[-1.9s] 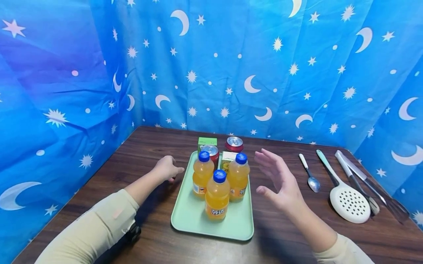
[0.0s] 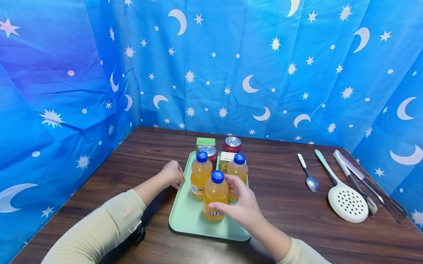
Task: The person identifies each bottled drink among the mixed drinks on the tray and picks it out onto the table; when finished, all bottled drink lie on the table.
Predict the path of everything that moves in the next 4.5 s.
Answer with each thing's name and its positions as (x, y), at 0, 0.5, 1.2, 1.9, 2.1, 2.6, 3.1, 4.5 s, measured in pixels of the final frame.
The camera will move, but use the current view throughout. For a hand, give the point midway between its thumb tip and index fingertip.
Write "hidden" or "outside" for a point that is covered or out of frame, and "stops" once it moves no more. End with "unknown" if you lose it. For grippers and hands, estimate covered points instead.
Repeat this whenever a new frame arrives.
orange soda bottle with blue cap: (215, 197) (216, 197) (215, 198) (217, 201) (221, 203) (235, 204) (249, 207) (270, 193)
right hand: (218, 188) (217, 187) (216, 187) (219, 192) (223, 193) (240, 194) (255, 198) (277, 183)

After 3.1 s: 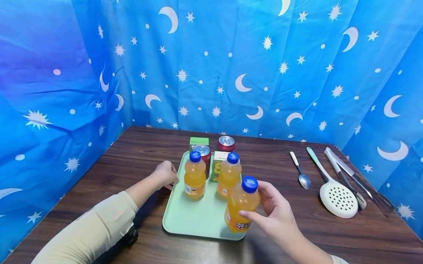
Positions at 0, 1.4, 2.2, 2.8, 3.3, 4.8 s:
orange soda bottle with blue cap: (242, 207) (263, 192) (263, 180) (263, 174) (262, 169) (264, 158)
right hand: (248, 197) (270, 182) (269, 169) (269, 164) (268, 159) (270, 148)

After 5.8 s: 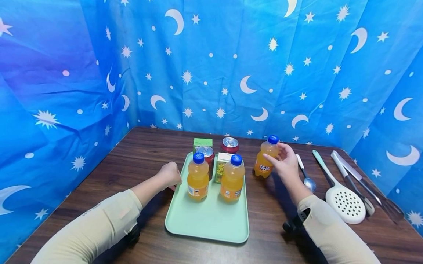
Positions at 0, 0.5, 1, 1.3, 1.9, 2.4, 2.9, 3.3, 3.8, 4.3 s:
right hand: (274, 148) (273, 148) (274, 149) (275, 150) (280, 156) (284, 161) (282, 164) (280, 166) (274, 171) (267, 173)

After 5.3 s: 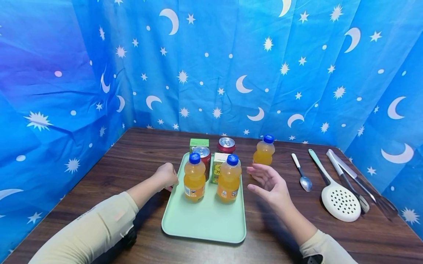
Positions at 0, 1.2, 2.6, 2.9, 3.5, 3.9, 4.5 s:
orange soda bottle with blue cap: (229, 180) (229, 180) (229, 180) (229, 180) (232, 178) (240, 175) (255, 175)
right hand: (254, 175) (240, 173) (232, 172) (232, 171) (235, 169) (244, 167) (259, 166)

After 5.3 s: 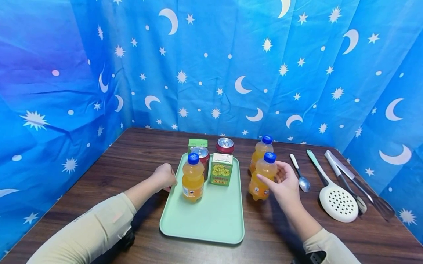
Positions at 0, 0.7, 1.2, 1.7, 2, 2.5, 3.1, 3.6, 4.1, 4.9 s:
right hand: (269, 167) (271, 169) (270, 169) (270, 170) (272, 171) (280, 175) (283, 180) (279, 182) (270, 184) (253, 185)

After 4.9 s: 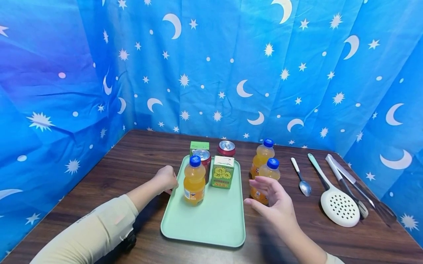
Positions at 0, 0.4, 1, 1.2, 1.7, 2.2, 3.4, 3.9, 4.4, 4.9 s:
right hand: (254, 188) (249, 187) (240, 183) (237, 182) (230, 181) (223, 179) (205, 172) (200, 172) (197, 172) (197, 172)

